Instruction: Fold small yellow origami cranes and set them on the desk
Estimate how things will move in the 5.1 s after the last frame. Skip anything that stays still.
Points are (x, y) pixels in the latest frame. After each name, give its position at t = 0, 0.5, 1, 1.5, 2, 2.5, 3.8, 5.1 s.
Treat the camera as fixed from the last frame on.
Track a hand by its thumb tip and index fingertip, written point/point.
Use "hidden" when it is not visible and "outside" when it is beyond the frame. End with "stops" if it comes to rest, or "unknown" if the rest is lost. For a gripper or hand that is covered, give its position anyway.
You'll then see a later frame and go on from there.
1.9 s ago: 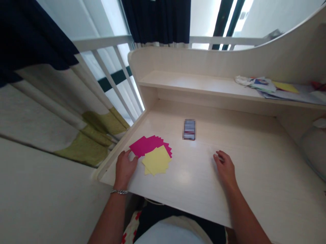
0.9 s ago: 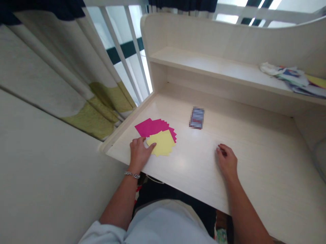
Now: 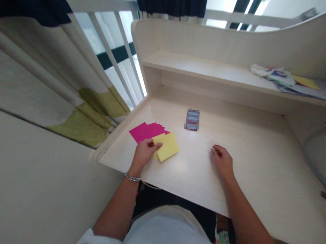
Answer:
yellow origami paper sheet: (167, 146) (194, 151) (195, 151) (199, 151) (200, 148) (201, 145) (202, 147) (203, 148)
left hand: (162, 144)/(159, 147) (191, 148)/(189, 139) (188, 148)/(189, 143) (195, 149)/(194, 140) (196, 141)/(196, 137) (198, 141)/(197, 139) (199, 143)/(198, 141) (199, 144)/(199, 143)
right hand: (214, 150)/(213, 147) (206, 152)/(207, 147) (203, 153)/(204, 147) (206, 152)/(208, 146) (204, 160)/(207, 146) (210, 150)/(208, 149) (209, 146)/(206, 144) (210, 147)/(206, 146)

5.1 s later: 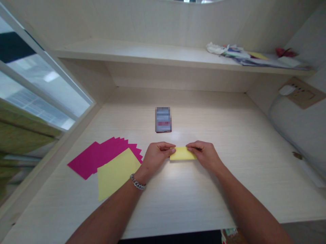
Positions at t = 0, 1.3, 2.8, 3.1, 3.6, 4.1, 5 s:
yellow origami paper sheet: (182, 153) (180, 161) (180, 154) (179, 152) (176, 148) (175, 146) (176, 157)
left hand: (176, 150)/(176, 148) (182, 154)/(183, 156) (179, 148)/(181, 149) (178, 147)/(179, 148) (175, 144)/(176, 145) (173, 143)/(174, 143) (177, 148)/(176, 147)
right hand: (189, 149)/(185, 148) (186, 151)/(184, 150) (184, 144)/(186, 148) (183, 143)/(183, 145) (179, 143)/(179, 145) (177, 150)/(179, 154) (178, 151)/(179, 155)

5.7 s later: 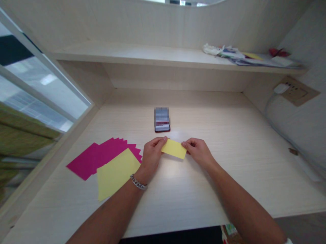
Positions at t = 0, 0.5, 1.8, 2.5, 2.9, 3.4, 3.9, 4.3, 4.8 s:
yellow origami paper sheet: (174, 149) (178, 158) (172, 154) (172, 158) stops
left hand: (168, 139)/(169, 141) (176, 152)/(177, 154) (176, 147)/(178, 144) (177, 149)/(178, 147) (176, 151)/(179, 150) (175, 153)/(179, 151) (179, 153)/(180, 152) (178, 152)/(179, 150) (178, 149)/(178, 149)
right hand: (182, 143)/(183, 149) (182, 145)/(183, 148) (183, 148)/(181, 146) (186, 150)/(183, 145) (185, 147)/(182, 147) (183, 151)/(181, 150) stops

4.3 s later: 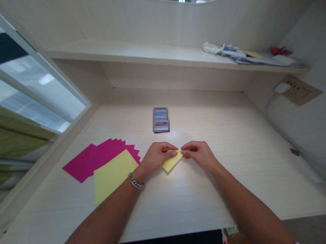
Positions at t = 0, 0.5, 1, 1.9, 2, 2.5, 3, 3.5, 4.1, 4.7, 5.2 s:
right hand: (182, 153)/(181, 150) (181, 152)/(182, 147) (182, 152)/(182, 147) (181, 151)/(180, 151) (181, 150)/(180, 150) (181, 150)/(180, 151) (180, 152)/(180, 155) (180, 151)/(179, 154) (180, 150)/(179, 152) (182, 154)/(179, 156) (190, 155)/(188, 157)

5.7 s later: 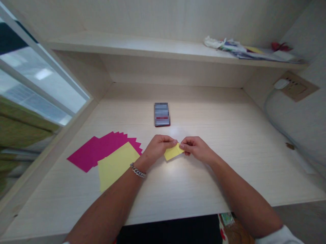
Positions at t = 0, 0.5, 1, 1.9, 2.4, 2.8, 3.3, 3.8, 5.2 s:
yellow origami paper sheet: (173, 152) (182, 140) (179, 146) (176, 152) (176, 150) stops
left hand: (178, 142)/(177, 147) (177, 141)/(178, 140) stops
right hand: (179, 147)/(181, 151) (183, 144)/(181, 147) (183, 142)/(183, 144) (182, 144)/(179, 142) (181, 146)/(178, 143) (180, 146)/(178, 143) (181, 145)/(179, 143) (182, 145)/(179, 144) (181, 144)/(180, 147)

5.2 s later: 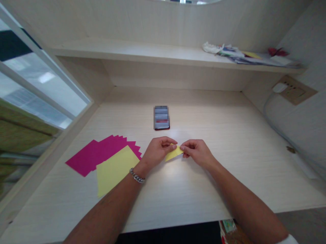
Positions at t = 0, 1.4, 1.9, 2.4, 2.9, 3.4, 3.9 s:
yellow origami paper sheet: (174, 152) (178, 157) (174, 150) (175, 151) (176, 150) (179, 147) (179, 146)
left hand: (177, 147)/(178, 145) (178, 149)/(178, 150) (172, 142)/(171, 145) (175, 144)/(175, 147) (177, 147)/(176, 143) (177, 146)/(177, 141) (176, 142)/(176, 141)
right hand: (180, 148)/(180, 150) (183, 152)/(181, 154) (190, 152)/(188, 154) (182, 147)/(182, 150) (183, 146)/(183, 147) (183, 145)/(183, 141) (182, 147)/(182, 140)

